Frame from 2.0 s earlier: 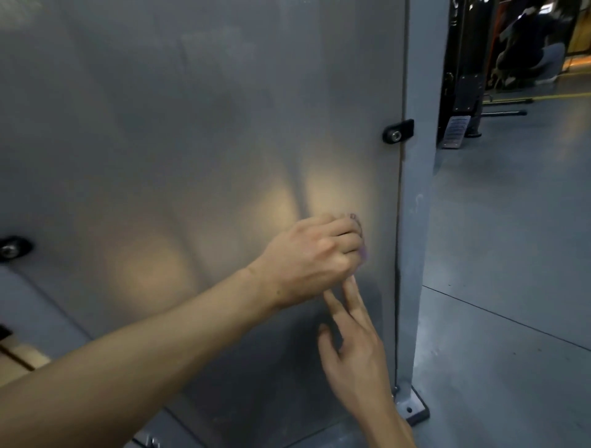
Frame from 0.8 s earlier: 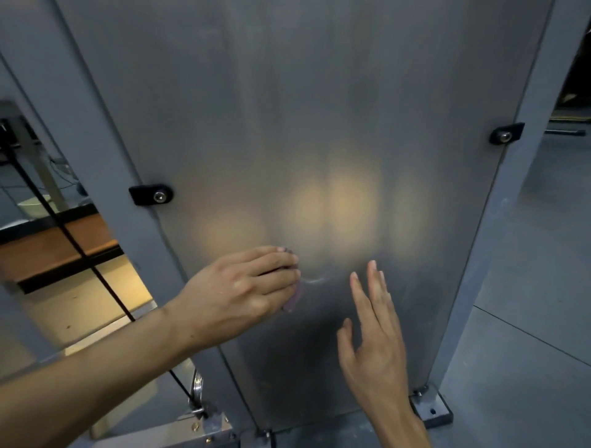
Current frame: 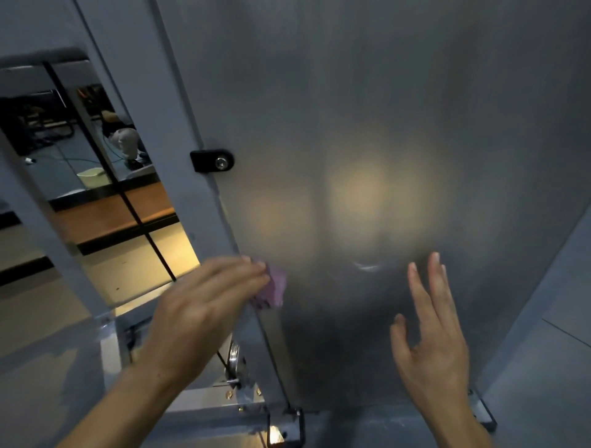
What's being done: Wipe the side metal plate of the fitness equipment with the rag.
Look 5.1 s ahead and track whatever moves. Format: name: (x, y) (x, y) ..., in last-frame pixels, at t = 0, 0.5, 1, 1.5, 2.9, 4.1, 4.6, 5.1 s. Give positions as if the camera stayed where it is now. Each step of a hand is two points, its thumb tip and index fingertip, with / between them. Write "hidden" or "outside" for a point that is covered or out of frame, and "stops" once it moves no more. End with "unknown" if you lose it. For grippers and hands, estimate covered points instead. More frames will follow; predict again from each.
purple rag: (271, 286) (257, 256) (219, 219) (237, 238) (308, 271) (307, 273) (326, 273) (373, 270)
left hand: (254, 296)/(261, 275) (236, 256)/(236, 237) (225, 227)/(206, 223) (241, 249)/(228, 245) (319, 272)/(306, 290) (281, 312)/(303, 278) (304, 317)/(323, 307) (329, 323)/(352, 301)
right hand: (403, 317)/(414, 266) (400, 315)/(414, 266) (399, 315)/(414, 267) (396, 315)/(412, 266) (398, 317)/(393, 291) (297, 285)/(311, 259) (327, 283)/(329, 263) (366, 270)/(375, 258)

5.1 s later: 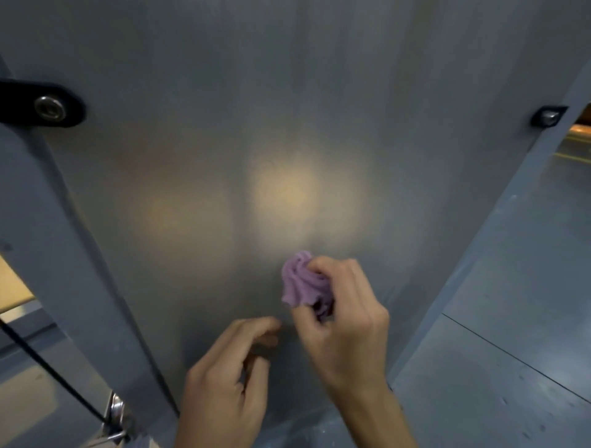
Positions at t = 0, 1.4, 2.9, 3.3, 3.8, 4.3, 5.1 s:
purple rag: (305, 282) (400, 272) (446, 289) (445, 284) (409, 295) (396, 290) (402, 292)
left hand: (250, 353)/(280, 322) (320, 334)/(335, 281) (335, 380)/(376, 379) (329, 379)/(365, 385) (313, 377)/(352, 382) (318, 376)/(350, 378) (301, 359)/(326, 359)
right hand: (297, 282)/(308, 266) (401, 276)/(399, 263) (454, 294)/(450, 278) (443, 289)/(449, 272) (405, 298)/(408, 287) (398, 297)/(401, 281) (404, 299)/(408, 289)

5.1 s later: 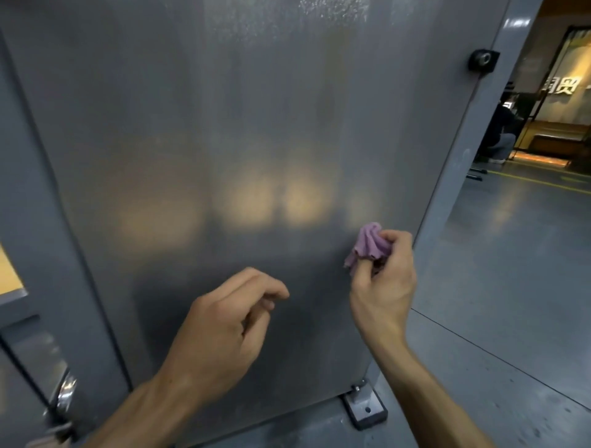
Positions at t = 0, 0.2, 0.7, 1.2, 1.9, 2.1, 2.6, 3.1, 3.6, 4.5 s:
purple rag: (368, 246) (286, 252) (267, 251) (195, 261) (83, 305) (80, 241) (77, 169) (96, 266) (117, 324) (248, 286)
left hand: (259, 302)/(285, 299) (224, 266)/(253, 237) (31, 200)/(40, 145) (33, 205)/(50, 144) (4, 187)/(31, 132) (12, 190)/(32, 135) (9, 192)/(34, 155) (29, 228)/(64, 181) (57, 230)/(93, 184) (153, 250)/(193, 210)
right hand: (370, 254)/(373, 241) (293, 262)/(291, 249) (264, 264)/(269, 246) (196, 275)/(197, 254) (101, 307)/(98, 296) (92, 241)/(95, 232) (94, 185)/(81, 164) (110, 281)/(105, 263) (140, 338)/(130, 313) (249, 300)/(255, 286)

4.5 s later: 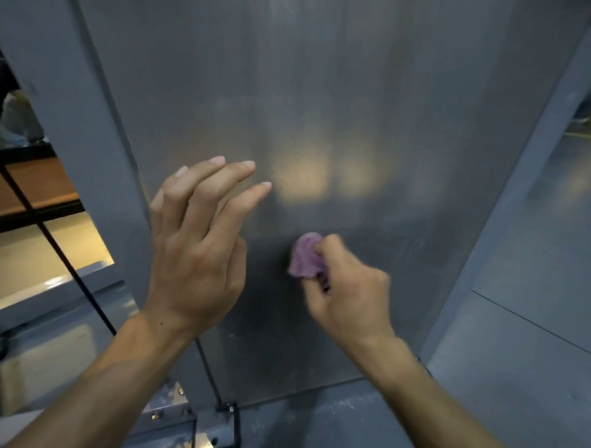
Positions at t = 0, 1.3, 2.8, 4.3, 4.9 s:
purple rag: (307, 258) (385, 253) (467, 257) (429, 272) (422, 271)
left hand: (217, 221)/(253, 180) (293, 252)/(325, 209) (299, 256)/(327, 215) (293, 257)/(328, 216) (252, 244)/(284, 197)
right hand: (309, 272)/(315, 257) (382, 269)/(395, 252) (473, 269)/(478, 261) (432, 284)/(430, 264) (420, 279)/(423, 260)

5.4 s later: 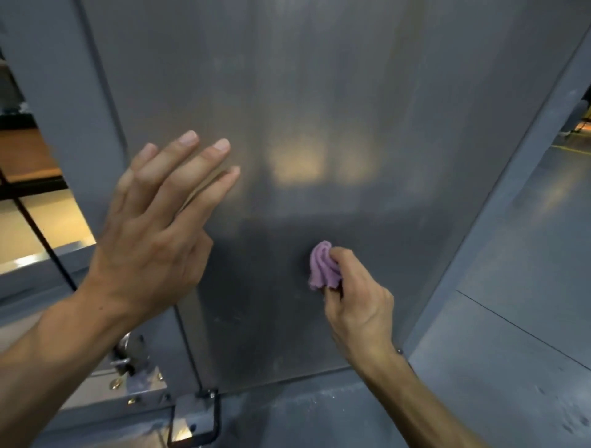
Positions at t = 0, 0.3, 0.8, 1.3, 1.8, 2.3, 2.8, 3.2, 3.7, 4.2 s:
purple rag: (323, 266) (355, 267) (207, 276) (291, 276) (213, 259) (171, 322) (162, 338) (278, 301) (198, 313) (213, 310)
left hand: (183, 206)/(222, 160) (162, 209)/(198, 157) (145, 196)/(183, 154) (141, 200)/(183, 155) (139, 200)/(180, 155) (139, 196)/(182, 156) (146, 198)/(187, 157) (149, 198)/(189, 156) (150, 209)/(191, 158) (151, 210)/(194, 155)
right hand: (327, 276)/(328, 260) (352, 272)/(367, 258) (225, 283)/(221, 269) (294, 290)/(305, 273) (225, 266)/(226, 254) (196, 320)/(183, 311) (186, 340)/(169, 318) (286, 314)/(295, 303) (206, 328)/(211, 301) (225, 331)/(222, 307)

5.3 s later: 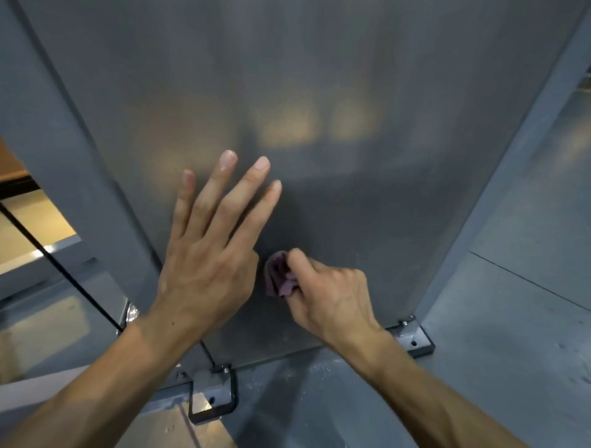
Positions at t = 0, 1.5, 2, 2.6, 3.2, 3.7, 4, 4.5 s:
purple rag: (280, 274) (378, 249) (451, 256) (472, 201) (470, 191) (464, 196) (419, 173) (442, 211)
left hand: (225, 227)/(261, 170) (267, 234)/(301, 179) (284, 242)/(317, 184) (287, 246)/(319, 188) (283, 251)/(317, 192) (281, 253)/(317, 194) stops
right hand: (294, 286)/(295, 267) (379, 264)/(391, 251) (449, 246)/(459, 259) (474, 186)/(475, 206) (473, 179)/(474, 200) (470, 189)/(472, 207) (426, 182)/(431, 178) (447, 214)/(454, 199)

